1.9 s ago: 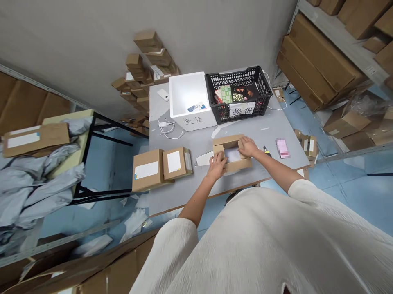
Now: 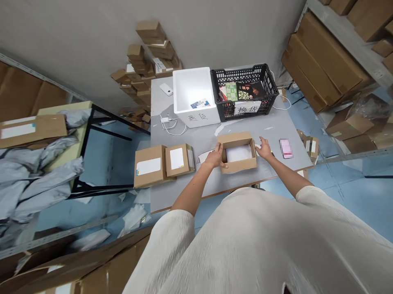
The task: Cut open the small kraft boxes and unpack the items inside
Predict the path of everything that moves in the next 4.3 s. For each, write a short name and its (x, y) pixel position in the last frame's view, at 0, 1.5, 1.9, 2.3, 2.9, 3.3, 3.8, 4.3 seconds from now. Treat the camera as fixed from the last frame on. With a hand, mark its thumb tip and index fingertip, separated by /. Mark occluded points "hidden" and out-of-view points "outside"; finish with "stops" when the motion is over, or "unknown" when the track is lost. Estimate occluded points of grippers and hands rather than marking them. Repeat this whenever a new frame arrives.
white foam wrapping sleeve: (238, 154) (243, 151) (242, 151) (238, 153) (242, 141) (265, 122) (266, 137) hidden

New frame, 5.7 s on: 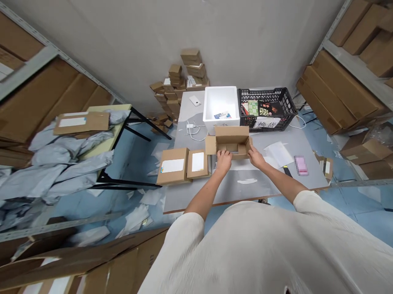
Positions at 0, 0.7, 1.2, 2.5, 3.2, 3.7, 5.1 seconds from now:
white foam wrapping sleeve: (278, 154) (281, 154) (277, 152) (268, 154) (266, 159) stops
left hand: (230, 160)/(234, 156) (251, 158)/(255, 154) (272, 166)/(273, 162) (269, 169)/(267, 164) (258, 176)/(257, 171) (260, 173)/(260, 169) (268, 175)/(264, 167)
right hand: (249, 155)/(247, 156) (266, 153)/(264, 148) (280, 162)/(279, 159) (275, 160)/(273, 157) (258, 165)/(261, 164) (269, 159)/(267, 160) (271, 164)/(270, 163)

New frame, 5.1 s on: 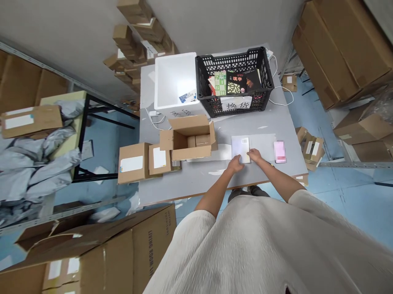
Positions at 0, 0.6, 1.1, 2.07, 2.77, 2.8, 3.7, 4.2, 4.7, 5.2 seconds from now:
white foam wrapping sleeve: (238, 149) (240, 145) (231, 152) (234, 150) (239, 144) (239, 144) (239, 146) (236, 144) (210, 132) (202, 135)
colorful illustrated booklet: (242, 149) (243, 144) (240, 153) (260, 144) hidden hidden (256, 146) (252, 142) stops
left hand: (243, 165)/(241, 156) (239, 152)/(241, 149) (233, 164)/(232, 159) (234, 163)/(234, 161) (243, 153)/(244, 147) (243, 153)/(244, 147) (240, 149)/(242, 148) (232, 149)/(234, 148) (209, 143)/(209, 141) (191, 143)/(192, 140)
right hand: (247, 154)/(247, 152) (246, 151)/(246, 149) (245, 156)/(245, 152) (268, 144)/(268, 141) unknown

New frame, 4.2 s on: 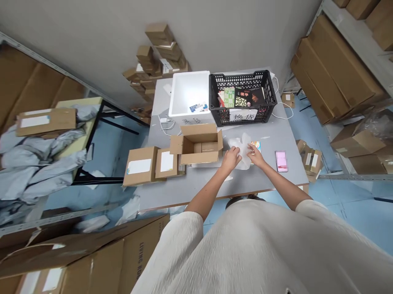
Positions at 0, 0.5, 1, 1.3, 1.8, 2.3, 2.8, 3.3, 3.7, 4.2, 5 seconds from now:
white foam wrapping sleeve: (241, 152) (220, 139) (210, 142) (208, 144) (204, 146) (200, 143) stops
colorful illustrated booklet: (255, 149) (255, 149) (255, 149) (255, 149) (255, 149) (253, 154) (253, 153) (251, 154) (249, 153) (249, 166) (246, 166)
left hand: (238, 156)/(240, 155) (219, 148)/(219, 146) (200, 149)/(201, 146) (202, 150)/(203, 146) (200, 148)/(202, 142) (226, 153)/(232, 148) (245, 166)/(249, 162) (248, 169)/(248, 163) (246, 161)/(247, 154) (241, 162)/(243, 164) (242, 178)/(244, 171)
right hand: (247, 153)/(246, 146) (224, 147)/(223, 147) (208, 153)/(204, 144) (209, 152)/(205, 147) (212, 146)/(207, 143) (244, 148)/(240, 145) (263, 162)/(260, 160) (260, 163)/(259, 158) (258, 158)/(256, 154) (254, 156)/(252, 151) (252, 172)/(251, 169)

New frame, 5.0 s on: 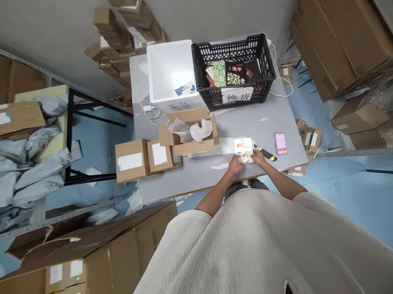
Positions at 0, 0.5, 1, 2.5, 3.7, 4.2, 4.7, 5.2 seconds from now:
colorful illustrated booklet: (244, 150) (249, 146) (238, 150) (241, 149) (242, 150) (245, 129) (242, 104) (238, 86)
left hand: (241, 163)/(242, 156) (246, 150)/(248, 148) (235, 159)/(234, 153) (240, 152)/(235, 150) (239, 162)/(237, 157) (237, 143)/(235, 135) (236, 120)/(233, 114) (233, 100)/(229, 96)
right hand: (251, 156)/(250, 153) (250, 149)/(251, 150) (248, 157)/(246, 154) (245, 157)/(243, 156) (251, 157)/(250, 156) (253, 141)/(254, 138) (251, 115)/(252, 113) (247, 97)/(249, 95)

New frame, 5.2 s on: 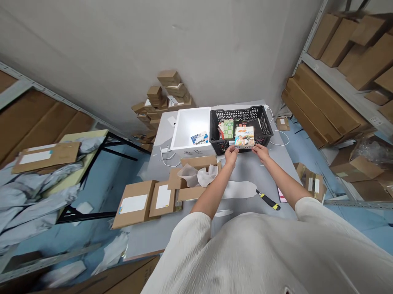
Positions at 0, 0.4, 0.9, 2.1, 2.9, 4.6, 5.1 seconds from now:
small open kraft box: (198, 178) (198, 178) (198, 178) (200, 181) (200, 178) (330, 201) (337, 201)
colorful illustrated booklet: (244, 137) (251, 127) stops
left hand: (240, 149)/(237, 146) (241, 156)/(239, 152) (232, 170)/(230, 166) (194, 197)/(189, 179) (190, 184)/(187, 179) (307, 191)/(312, 180) (290, 192)/(294, 184)
right hand: (251, 147)/(253, 146) (252, 154)/(253, 153) (246, 170)/(245, 168) (215, 178)/(216, 180) (215, 186)/(217, 181) (338, 219)/(337, 211) (314, 208)/(311, 203)

